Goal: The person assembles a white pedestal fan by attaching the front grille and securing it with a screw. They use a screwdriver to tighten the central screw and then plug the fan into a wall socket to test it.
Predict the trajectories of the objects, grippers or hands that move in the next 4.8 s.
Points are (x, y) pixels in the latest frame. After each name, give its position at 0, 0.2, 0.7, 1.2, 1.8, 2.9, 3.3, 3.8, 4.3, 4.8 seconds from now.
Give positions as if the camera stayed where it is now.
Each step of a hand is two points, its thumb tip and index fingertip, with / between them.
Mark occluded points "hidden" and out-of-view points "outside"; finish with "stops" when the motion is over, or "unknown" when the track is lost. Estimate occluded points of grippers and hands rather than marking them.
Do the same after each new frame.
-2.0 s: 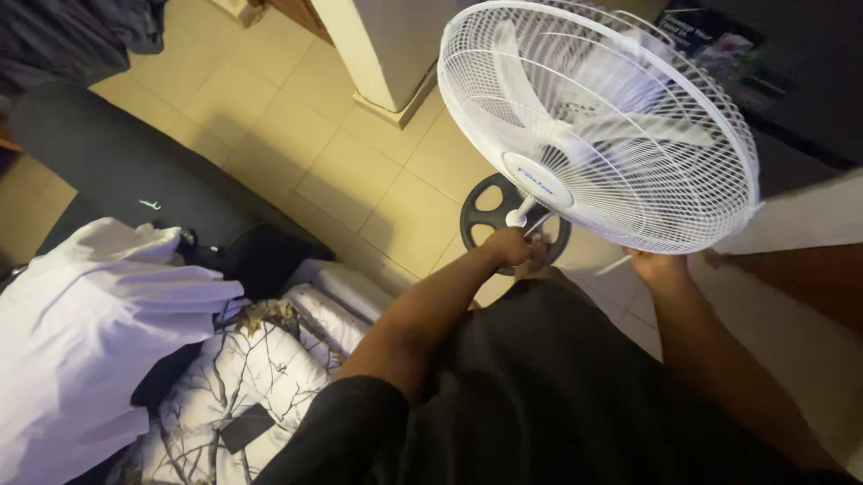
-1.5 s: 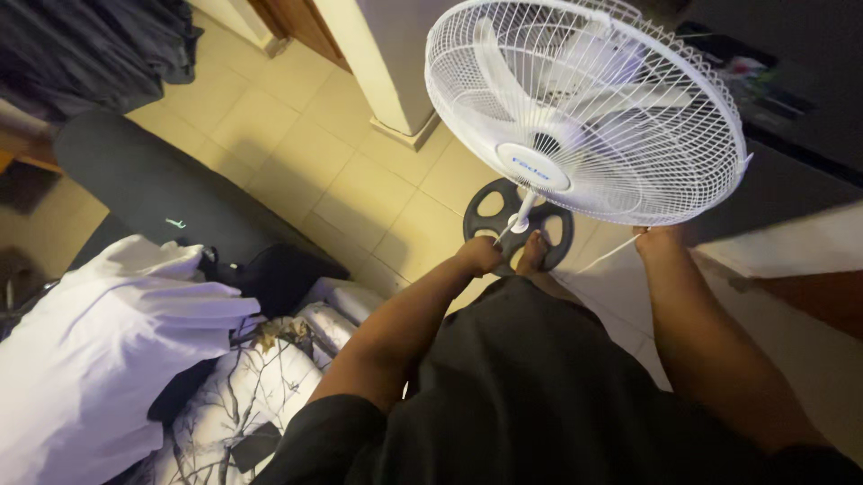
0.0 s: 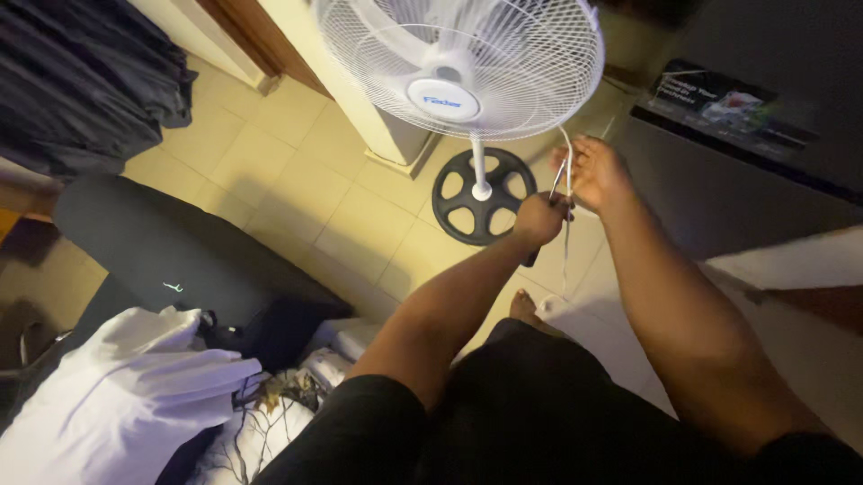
white pedestal fan: (456, 88) (456, 88) (456, 88) (456, 88) (456, 88) (456, 88) (456, 88) (456, 88) (420, 57) (465, 45)
black-handled screwdriver: (546, 216) (556, 217) (522, 221) (478, 248) (452, 240) (546, 202) (540, 233) (485, 206) (473, 118) (495, 104)
white power cord with plug: (568, 202) (582, 211) (540, 240) (604, 283) (642, 286) (565, 153) (578, 203) (502, 168) (536, 183) (539, 145)
left hand: (568, 202)/(567, 211) (580, 201)/(583, 212) (529, 213)/(528, 218) (476, 219)/(483, 227) (455, 215)/(456, 225) (571, 185)/(577, 183) (566, 217)/(564, 212) (494, 185)/(491, 181) (486, 128)/(471, 107) (508, 110)/(498, 98)
right hand: (589, 146)/(574, 145) (590, 228)/(567, 234) (628, 320)/(636, 320) (750, 346)/(762, 349) (789, 295)/(771, 291) (601, 173)/(596, 156) (574, 181)/(572, 185) (501, 171)/(502, 163) (512, 134)/(522, 131) (513, 106)/(518, 104)

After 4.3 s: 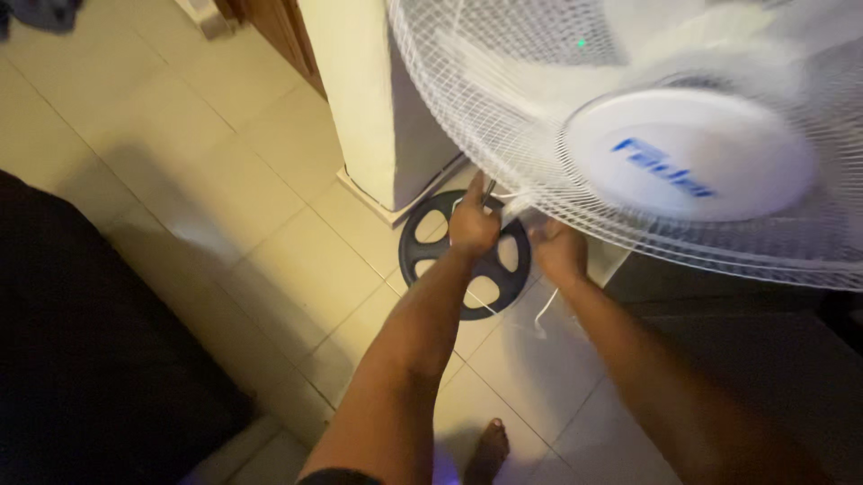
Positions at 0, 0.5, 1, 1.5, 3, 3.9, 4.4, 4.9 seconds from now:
white pedestal fan: (627, 155) (625, 128) (618, 113) (620, 136) (396, 120) (281, 148) stops
black-handled screwdriver: (485, 193) (516, 179) (511, 177) hidden hidden (470, 323) (657, 170) (722, 52)
white power cord with plug: (546, 307) (554, 250) (541, 250) (544, 275) (431, 314) (493, 238) (687, 98) outside
left hand: (501, 213)/(486, 175) (533, 195)/(521, 173) (519, 191)/(512, 171) (520, 201)/(514, 197) (387, 232)/(376, 218) (498, 289)/(502, 293) (699, 136)/(680, 143) (764, 35)/(738, 36)
right hand: (530, 229)/(542, 228) (533, 187)/(538, 184) (516, 182)/(530, 178) (518, 188)/(529, 188) (367, 232)/(376, 229) (482, 216)/(478, 217) (657, 107)/(659, 97) (780, 0)/outside

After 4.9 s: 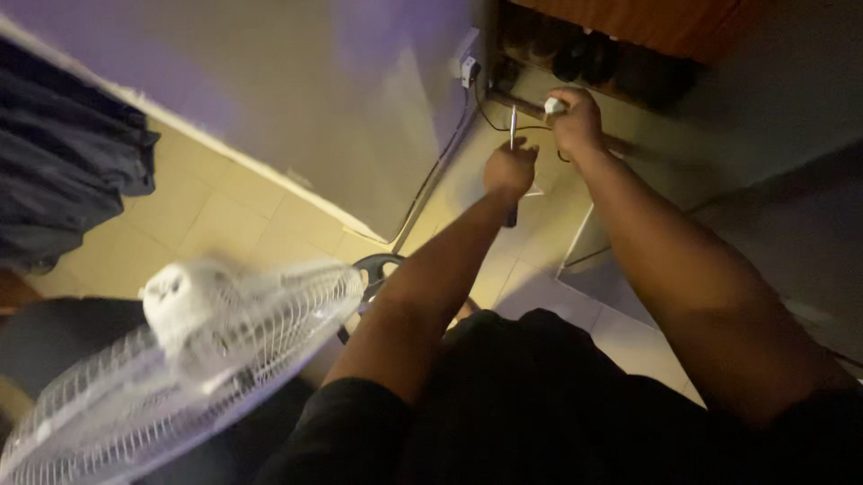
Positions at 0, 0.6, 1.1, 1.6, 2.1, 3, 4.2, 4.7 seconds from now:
black-handled screwdriver: (512, 164) (510, 75) (491, 36) (487, 37) (484, 33) (547, 137) (482, 360) (404, 388)
white power cord with plug: (553, 108) (525, 78) (488, 58) (480, 69) (483, 70) (497, 112) stops
left hand: (535, 149)/(526, 145) (523, 73)/(508, 75) (504, 36)/(491, 42) (499, 34)/(489, 35) (495, 24)/(492, 28) (550, 122)/(543, 125) (476, 332)/(468, 322) (396, 365)/(397, 361)
right hand: (543, 117)/(550, 96) (526, 63)/(531, 53) (492, 26)/(492, 22) (486, 37)/(486, 26) (488, 36)/(486, 37) (476, 22)/(471, 28) (474, 312)/(480, 313) (395, 323)/(399, 310)

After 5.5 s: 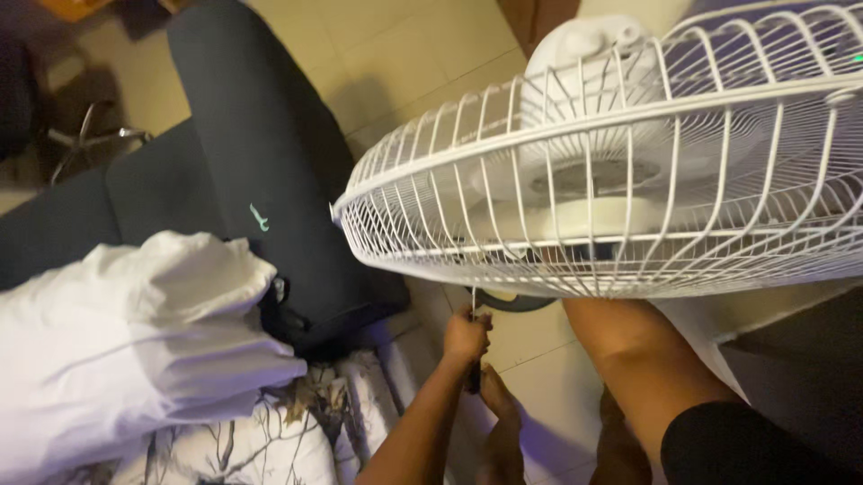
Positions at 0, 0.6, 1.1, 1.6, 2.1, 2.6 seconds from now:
white pedestal fan: (593, 189) (652, 162) (694, 187) (725, 173) (739, 144) (770, 94)
black-handled screwdriver: (473, 339) (527, 290) (538, 303) (515, 338) (511, 344) (517, 365)
left hand: (489, 311)/(482, 301) (554, 258)/(545, 245) (553, 293)/(549, 267) (522, 326)/(518, 290) (520, 316)/(524, 312) (550, 355)/(551, 351)
right hand: (527, 190)/(540, 183) (585, 179)/(594, 176) (615, 173)/(617, 173) (625, 149)/(623, 150) (604, 197)/(599, 200) (587, 338)/(585, 330)

